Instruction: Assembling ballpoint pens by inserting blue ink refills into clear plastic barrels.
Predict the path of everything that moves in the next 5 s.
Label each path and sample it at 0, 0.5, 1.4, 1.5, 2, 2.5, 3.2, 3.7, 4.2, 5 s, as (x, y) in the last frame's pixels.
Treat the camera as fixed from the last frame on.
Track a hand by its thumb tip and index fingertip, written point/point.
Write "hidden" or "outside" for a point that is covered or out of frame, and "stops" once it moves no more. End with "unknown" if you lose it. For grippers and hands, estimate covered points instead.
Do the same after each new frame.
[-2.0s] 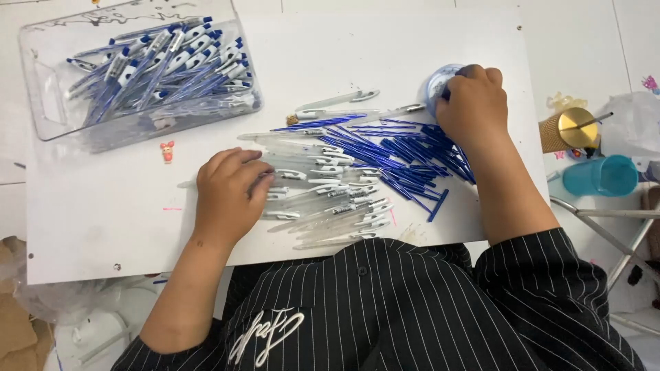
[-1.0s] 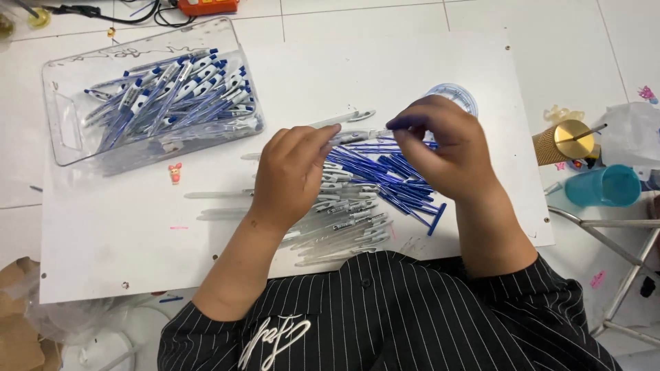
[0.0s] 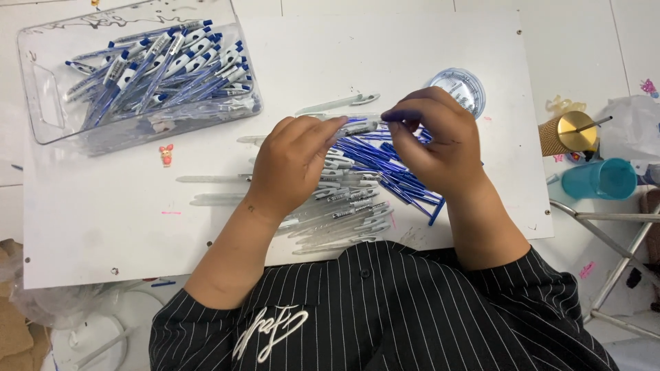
clear pen barrel with white clip: (338, 130) (330, 120) (325, 117) (323, 115) (330, 124) (332, 125) (321, 116) (327, 120) (332, 125) (334, 130)
thin blue ink refill: hidden hidden (380, 120) (384, 102) (422, 110) (416, 109) hidden hidden hidden hidden
left hand: (331, 133)/(347, 118) (320, 128)/(337, 110) (315, 124)/(328, 106) (313, 122)/(327, 105) (321, 129)/(340, 114) (324, 129)/(340, 114) (315, 121)/(323, 106) (322, 125)/(329, 111) (326, 130)/(337, 116) (332, 134)/(346, 120)
right hand: (393, 120)/(385, 114) (378, 135)/(389, 89) (377, 128)/(376, 112) (390, 117)/(382, 104) (425, 108)/(403, 107) (415, 104)/(392, 106) (394, 150)/(394, 133) (392, 131)/(389, 122) (384, 127)/(388, 119) (389, 127)/(397, 104)

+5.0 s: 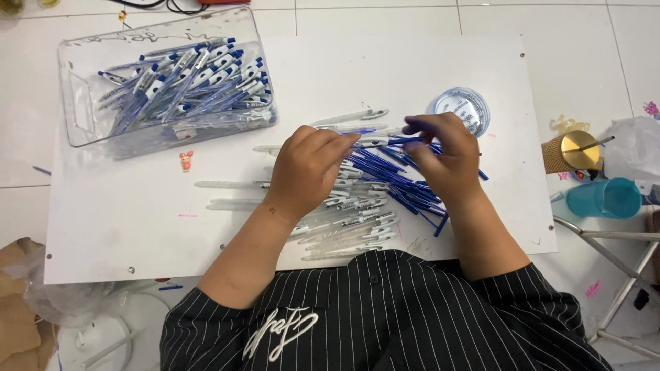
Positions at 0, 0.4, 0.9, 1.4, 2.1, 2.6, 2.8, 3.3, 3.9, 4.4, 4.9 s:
clear pen barrel with white clip: (349, 142) (350, 143) (356, 146) (356, 146) (271, 95) (211, 77) stops
clear pen barrel with white clip: hidden hidden hidden hidden hidden hidden hidden (254, 223) (301, 155) (350, 118) (363, 138)
blue pen plunger: (403, 140) (400, 140) (396, 144) (399, 138) (309, 79) hidden hidden hidden hidden hidden hidden
left hand: (346, 146)/(360, 133) (343, 147)/(356, 138) (354, 151)/(362, 142) (354, 152)/(361, 134) (257, 97)/(269, 87) (293, 235)/(283, 182) (291, 234)/(279, 191) (272, 232)/(270, 226) (294, 167)/(293, 145) (339, 128)/(352, 109) (353, 145)/(366, 128)
right hand: (400, 141)/(407, 119) (409, 138)/(409, 132) (400, 136)/(394, 148) (405, 137)/(397, 136) (445, 123)/(433, 121) (437, 123)/(440, 110) (433, 125)/(436, 111) (462, 116)/(462, 110) (462, 111)/(464, 102) (452, 112)/(453, 104) (450, 107)/(446, 96)

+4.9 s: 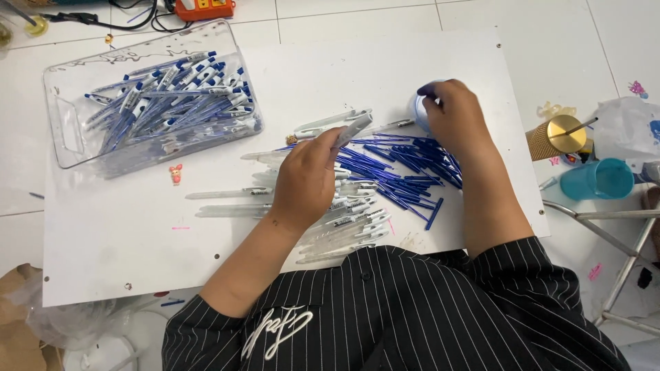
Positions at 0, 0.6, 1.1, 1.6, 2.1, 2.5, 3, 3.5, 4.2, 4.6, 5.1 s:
clear pen barrel with white clip: (340, 139) (358, 151) (345, 140) (327, 133) (317, 128) (326, 132) (334, 140) (331, 133) (328, 134) (333, 141) (336, 140)
thin blue ink refill: hidden hidden hidden (358, 154) (365, 110) (422, 98) (408, 115) hidden hidden hidden hidden
left hand: (331, 147)/(342, 130) (344, 162)/(362, 140) (336, 154)/(352, 133) (324, 143)/(330, 130) (313, 138)/(322, 124) (325, 143)/(329, 125) (324, 156)/(336, 132) (324, 142)/(330, 130) (324, 144)/(330, 129) (329, 146)/(334, 132) (330, 150)/(336, 131)
right hand: (428, 103)/(423, 93) (404, 112)/(400, 112) (377, 123)/(373, 104) (362, 161)/(358, 150) (381, 120)/(374, 108) (456, 90)/(451, 92) (425, 111)/(418, 106) (384, 145)/(382, 136) (380, 124)/(377, 114) (382, 120)/(378, 118) (389, 114)/(381, 99)

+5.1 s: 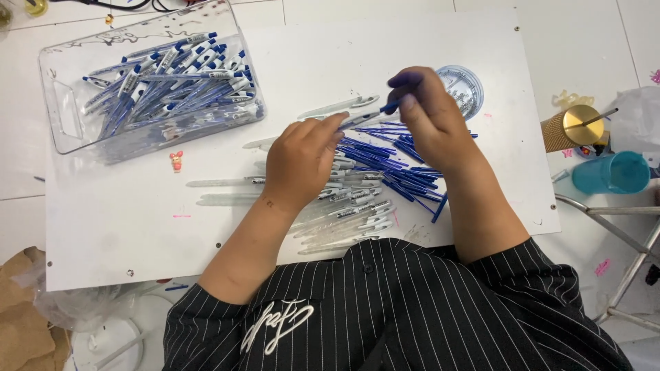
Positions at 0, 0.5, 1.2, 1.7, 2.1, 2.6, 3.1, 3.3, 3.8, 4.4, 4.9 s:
clear pen barrel with white clip: (344, 125) (343, 126) (253, 76) hidden hidden hidden hidden hidden hidden hidden hidden
clear pen barrel with white clip: (230, 181) (230, 181) (230, 181) (230, 181) (232, 179) (244, 177) (219, 173) (205, 166) (335, 143) (331, 144) (327, 145)
left hand: (337, 136)/(344, 115) (336, 137)/(345, 121) (235, 108)/(239, 80) (245, 196)/(239, 174) (242, 184)/(236, 174) (245, 178)/(235, 171) (239, 171)/(232, 166) (222, 164)/(208, 157) (344, 141)/(357, 127) (342, 138)/(354, 129) (345, 144)/(354, 125)
right hand: (403, 98)/(394, 81) (388, 104)/(380, 121) (432, 77)/(411, 73) (397, 96)/(395, 89) (443, 84)/(444, 76) (445, 96)/(445, 87) (457, 75)/(459, 72) (450, 79)/(449, 75) (383, 118)/(376, 118) (378, 117)/(374, 119) (382, 127)/(371, 91)

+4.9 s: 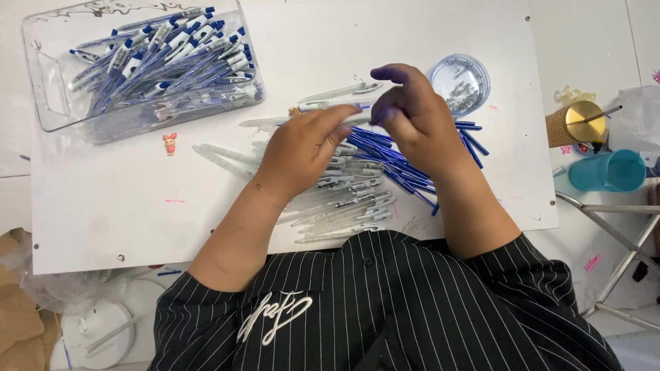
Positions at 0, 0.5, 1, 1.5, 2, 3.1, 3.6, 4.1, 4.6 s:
clear pen barrel with white clip: (336, 124) (326, 114) (328, 117) (330, 123) (333, 118) (323, 113) (335, 121) (331, 123) (336, 128)
thin blue ink refill: hidden (375, 121) (404, 88) (428, 86) (369, 109) hidden hidden hidden hidden
left hand: (348, 128)/(358, 108) (331, 115)/(333, 108) (336, 118)/(338, 104) (341, 123)/(346, 110) (337, 122)/(344, 114) (333, 115)/(337, 98) (348, 133)/(352, 106) (345, 130)/(351, 99) (346, 130)/(353, 115)
right hand: (387, 112)/(378, 73) (383, 126)/(379, 113) (422, 124)/(405, 88) (442, 90)/(426, 88) (390, 124)/(382, 102) (402, 109)/(393, 99) (390, 115)/(388, 104) (382, 106)/(379, 105) (385, 96)/(382, 127)

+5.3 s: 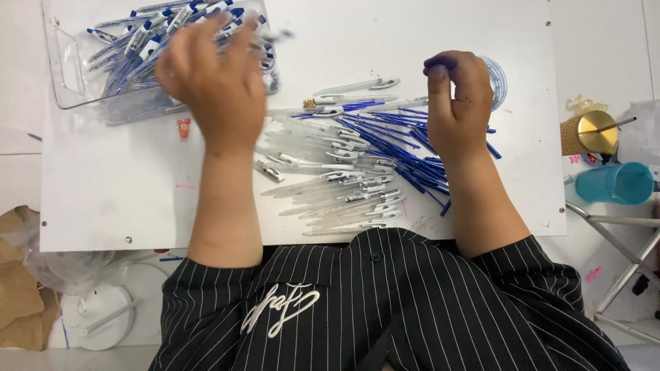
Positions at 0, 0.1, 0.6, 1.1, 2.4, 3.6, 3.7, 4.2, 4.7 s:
clear pen barrel with white clip: (260, 167) (260, 167) (258, 157) (243, 148) (365, 93) (381, 118) (382, 117) stops
left hand: (247, 42)/(256, 17) (242, 44)/(225, 2) (248, 172)/(255, 147) (225, 159)/(230, 149) (317, 107)/(333, 92) (350, 131)/(363, 111) (353, 129)/(364, 112) (357, 128)/(361, 112) (358, 127)/(358, 111)
right hand: (438, 67)/(428, 64) (427, 68)/(423, 63) (457, 57)/(459, 54) (481, 94)/(473, 80) (478, 72)/(477, 65) (422, 89)/(434, 75) stops

